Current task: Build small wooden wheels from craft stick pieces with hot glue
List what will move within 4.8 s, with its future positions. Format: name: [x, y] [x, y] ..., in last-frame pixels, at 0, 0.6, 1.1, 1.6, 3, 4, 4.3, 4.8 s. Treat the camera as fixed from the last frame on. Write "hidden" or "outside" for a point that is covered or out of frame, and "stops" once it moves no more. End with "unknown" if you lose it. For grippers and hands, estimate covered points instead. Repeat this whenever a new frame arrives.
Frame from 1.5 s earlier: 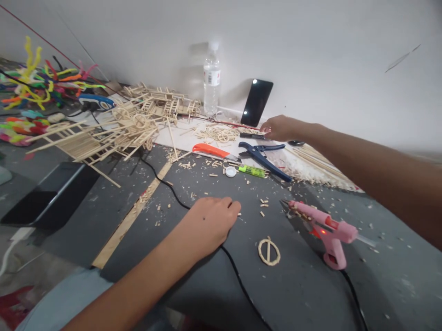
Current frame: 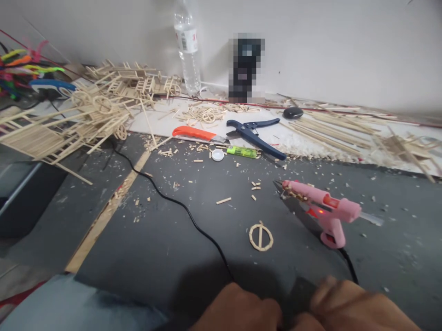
black permanent marker: hidden [297, 257] [292, 258] [294, 258] [279, 258] [278, 256] [278, 255] [306, 288]
short wooden stick piece: [223, 200] [223, 200] [224, 204] [249, 233] [251, 248] [258, 250] stops
small wooden wheel: [261, 237] [261, 237] [260, 241] [264, 245] stops

